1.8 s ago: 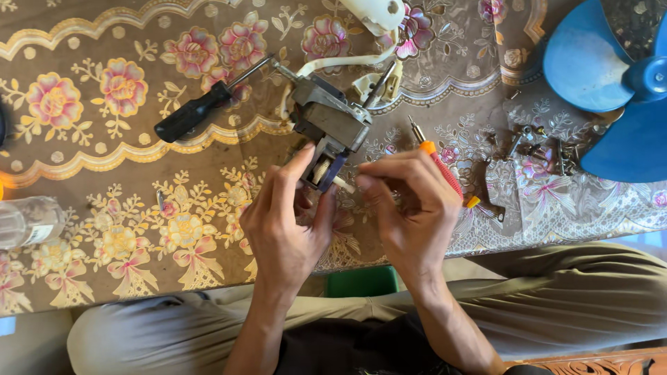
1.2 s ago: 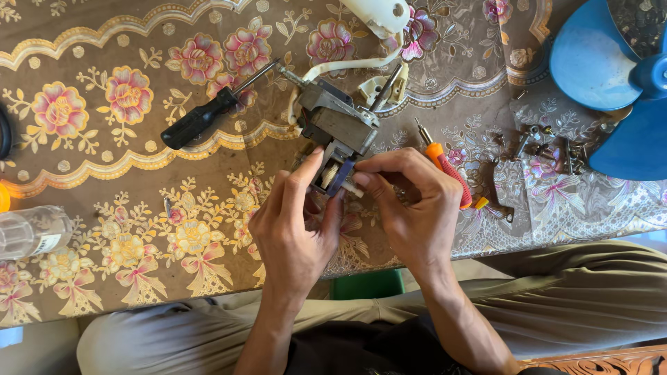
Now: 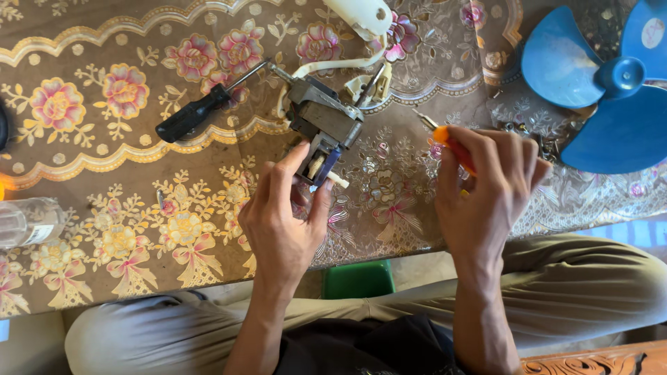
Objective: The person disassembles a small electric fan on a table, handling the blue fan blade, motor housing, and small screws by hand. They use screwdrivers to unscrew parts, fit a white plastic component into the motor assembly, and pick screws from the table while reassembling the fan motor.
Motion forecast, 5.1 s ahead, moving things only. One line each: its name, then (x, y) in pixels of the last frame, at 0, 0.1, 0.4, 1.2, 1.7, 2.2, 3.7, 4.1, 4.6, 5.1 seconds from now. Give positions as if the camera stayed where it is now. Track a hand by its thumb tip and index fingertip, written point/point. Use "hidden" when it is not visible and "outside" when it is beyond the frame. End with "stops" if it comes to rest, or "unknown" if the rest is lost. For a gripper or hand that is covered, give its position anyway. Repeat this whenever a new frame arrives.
orange and red screwdriver: (455, 148) (455, 153) (405, 183) (394, 181) (400, 186) (397, 189) (352, 260) (279, 272) (232, 236) (250, 218)
small metal screwdriver bit: (417, 112) (414, 116) (356, 165) (346, 161) (344, 162) (343, 160) (311, 261) (226, 286) hidden hidden
left hand: (328, 181)/(302, 145) (328, 179)/(303, 145) (327, 181)/(304, 145) (328, 182)/(305, 145) (329, 181)/(304, 144) (328, 181)/(303, 144) (306, 261)/(296, 252) (207, 283)/(201, 285) outside outside
right hand: (438, 145)/(451, 132) (435, 154)/(445, 140) (400, 183)/(402, 164) (386, 184)/(389, 163) (384, 185)/(400, 170) (371, 187)/(397, 172) (347, 252)/(353, 250) (273, 259)/(279, 261) (229, 221)/(237, 226) (243, 201)/(253, 212)

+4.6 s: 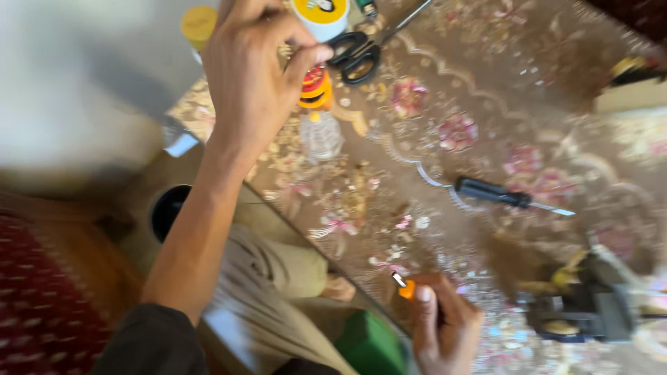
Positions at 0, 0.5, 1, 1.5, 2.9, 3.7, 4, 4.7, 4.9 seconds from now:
orange and red screwdriver: (410, 292) (429, 290) (430, 292) (428, 292) (425, 292) outside outside (503, 349) (505, 356)
small metal screwdriver bit: hidden hidden hidden hidden hidden hidden hidden (481, 293) (499, 322)
left hand: (326, 54)/(307, 54) (315, 77)/(299, 76) (314, 83)/(294, 80) (305, 68)/(288, 63) (286, 84)/(300, 82) (396, 216)/(414, 186) (396, 226)/(416, 197) (467, 283)/(474, 280) (482, 310)/(489, 307)
right hand: (426, 284)/(414, 285) (445, 279)/(427, 285) (445, 280)/(428, 286) (443, 281)/(427, 286) (441, 281)/(426, 295) outside/(491, 374) outside (502, 339)/(504, 332) (500, 344)/(506, 340)

